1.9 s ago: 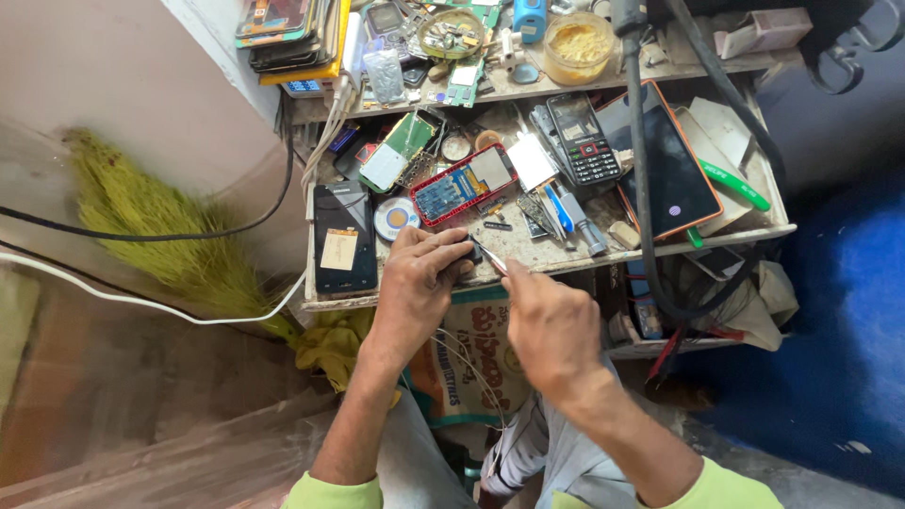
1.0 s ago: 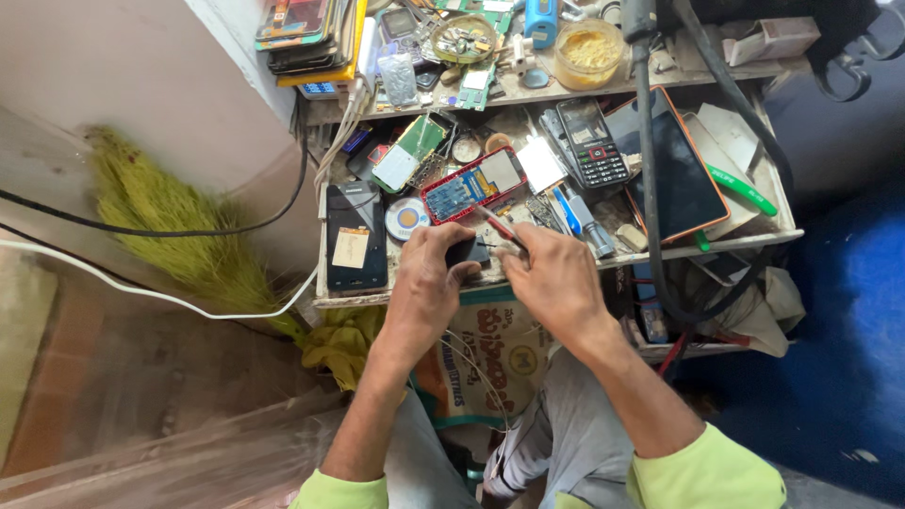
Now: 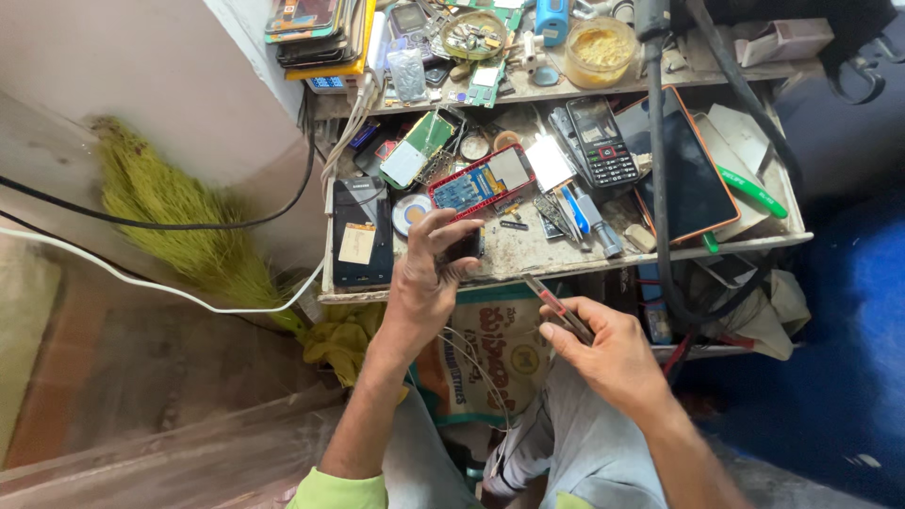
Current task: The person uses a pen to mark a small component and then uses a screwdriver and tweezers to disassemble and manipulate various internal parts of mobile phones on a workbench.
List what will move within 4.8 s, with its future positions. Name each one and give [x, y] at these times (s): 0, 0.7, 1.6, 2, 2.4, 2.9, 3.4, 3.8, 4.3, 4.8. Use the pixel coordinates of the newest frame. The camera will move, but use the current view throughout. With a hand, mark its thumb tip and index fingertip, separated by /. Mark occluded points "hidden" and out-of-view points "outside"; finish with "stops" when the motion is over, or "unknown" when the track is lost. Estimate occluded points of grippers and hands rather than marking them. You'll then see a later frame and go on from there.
red-handled utility knife: [560, 310] [536, 254] [537, 227] [533, 227] [537, 222] [517, 244] [524, 258] [509, 256] [503, 257] [501, 261]
left hand: [458, 261]/[451, 213] [485, 263]/[443, 199] [473, 256]/[471, 234] [473, 262]/[474, 233] [473, 251]/[466, 227] [471, 249]/[463, 222] [475, 249]/[469, 222] stops
right hand: [547, 328]/[546, 318] [541, 267]/[526, 257] [493, 243]/[497, 227] [491, 244]/[491, 233] [510, 233]/[506, 209] [517, 250]/[509, 217] [523, 272]/[525, 240] [513, 271]/[513, 241] [508, 271]/[506, 244] [509, 284]/[506, 251]

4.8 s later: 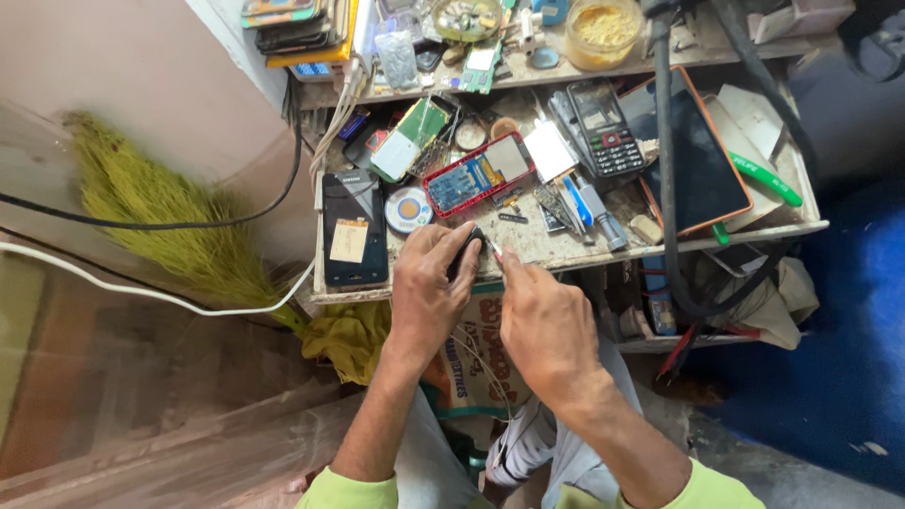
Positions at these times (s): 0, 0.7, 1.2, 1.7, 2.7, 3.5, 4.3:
red-handled utility knife: [501, 259] [513, 261] [504, 263] [503, 264] [512, 260] [507, 260] [525, 257]
right hand: [509, 283]/[506, 247] [518, 279]/[515, 247] [510, 287]/[508, 252] [510, 290]/[507, 252] [518, 288]/[520, 248] [511, 290]/[512, 249] [532, 288]/[533, 243]

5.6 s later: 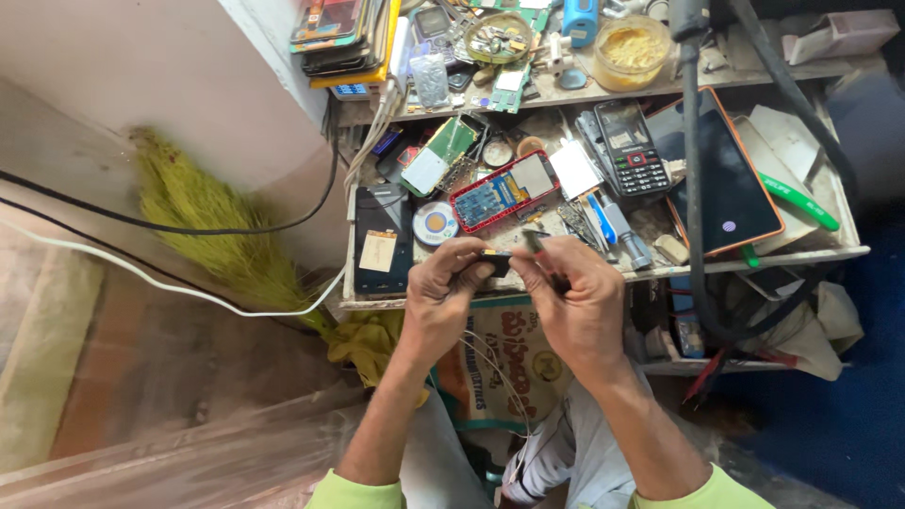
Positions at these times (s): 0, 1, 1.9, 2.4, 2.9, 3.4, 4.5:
small flat black phone component: [488, 264] [485, 260] [488, 262] [501, 254] [508, 250] stops
red-handled utility knife: [546, 262] [550, 241] [536, 270] [547, 268] [535, 268] stops
left hand: [488, 269]/[487, 250] [492, 267]/[492, 249] [495, 267]/[492, 242] [507, 259]/[508, 234] stops
right hand: [517, 261]/[521, 253] [520, 256]/[518, 240] [547, 298]/[543, 258] [554, 296]/[554, 261] [543, 299]/[546, 260] [535, 309]/[537, 262] [542, 312]/[540, 262]

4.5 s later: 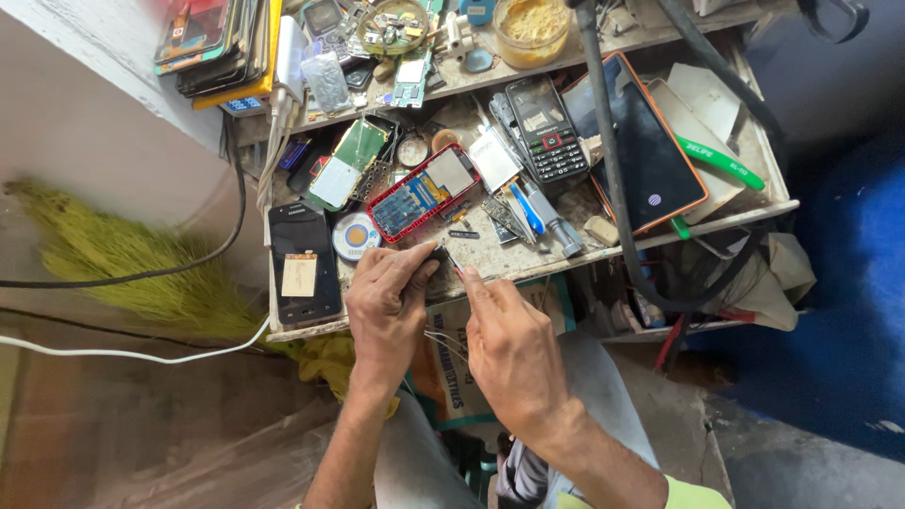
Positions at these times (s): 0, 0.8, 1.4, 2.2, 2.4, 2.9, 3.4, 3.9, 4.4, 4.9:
small flat black phone component: [431, 260] [406, 265] [405, 271] [412, 269] [419, 260] [422, 258] [423, 260] [427, 260] stops
left hand: [430, 268]/[429, 240] [413, 270]/[407, 250] [415, 270]/[402, 249] [419, 273]/[404, 257] [420, 273]/[412, 261] [422, 276]/[420, 263] [424, 280]/[424, 265] stops
right hand: [476, 317]/[465, 266] [480, 288]/[469, 258] [465, 282]/[457, 244] [465, 283]/[449, 251] [479, 281]/[474, 257] [475, 294]/[472, 265] [480, 290]/[473, 265] [479, 293]/[469, 278] [480, 303]/[470, 273] [488, 304]/[467, 273]

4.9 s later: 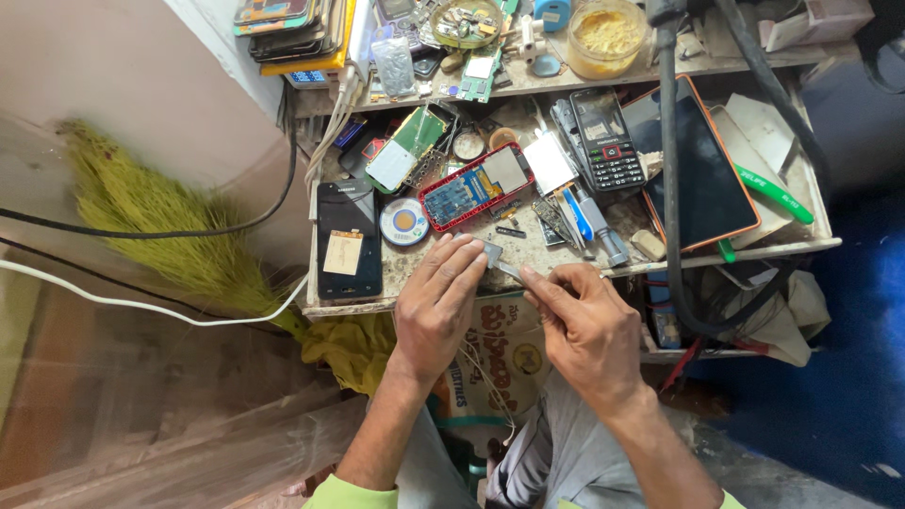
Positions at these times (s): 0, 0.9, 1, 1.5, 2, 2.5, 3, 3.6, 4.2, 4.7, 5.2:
small flat black phone component: [485, 254] [487, 258] [487, 257] [489, 257] [489, 258] [491, 258] [491, 258] [489, 259] [474, 259] [471, 265] [465, 267]
red-handled utility knife: [523, 277] [528, 280] [530, 280] [525, 284] [527, 281] [523, 284] [526, 285] [526, 281] [541, 263] [523, 260] [552, 236]
left hand: [473, 276]/[484, 252] [474, 275]/[486, 255] [474, 275]/[486, 254] [474, 277]/[487, 254] [474, 280]/[487, 255] [474, 280]/[487, 255] [474, 282]/[488, 255] [471, 277]/[486, 255] [469, 266]/[464, 251] stops
right hand: [534, 302]/[521, 269] [533, 298]/[527, 270] [534, 297]/[528, 269] [532, 301]/[525, 273] [530, 295]/[524, 268] [531, 302]/[527, 272] [530, 299]/[527, 271] [529, 300]/[527, 271] [550, 281]/[547, 270] [496, 267]/[490, 246] [522, 241]/[524, 240]

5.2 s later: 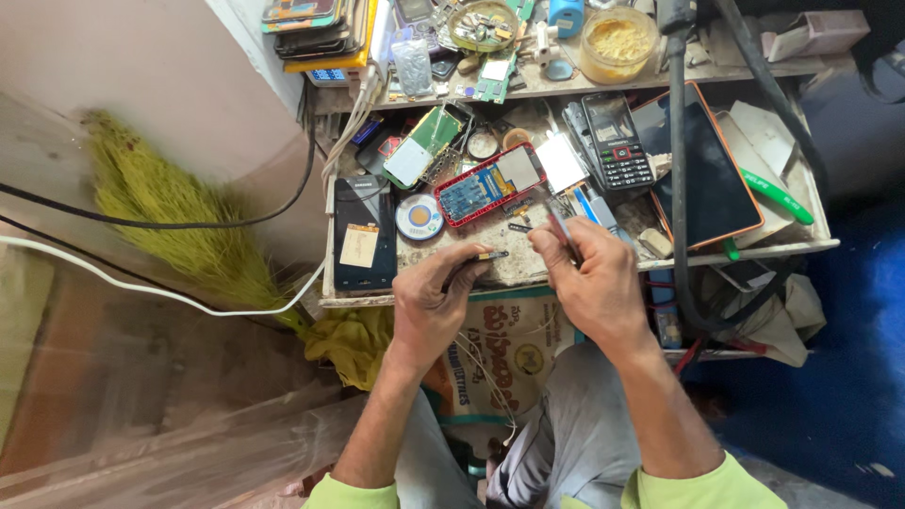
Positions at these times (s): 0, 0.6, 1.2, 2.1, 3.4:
red-handled utility knife: [563, 233] [532, 221] [528, 245] [551, 224] [537, 256]
right hand: [534, 238]/[535, 236] [512, 248]/[505, 254] [502, 256]/[504, 241] [525, 251]/[514, 252] [520, 269]/[522, 258]

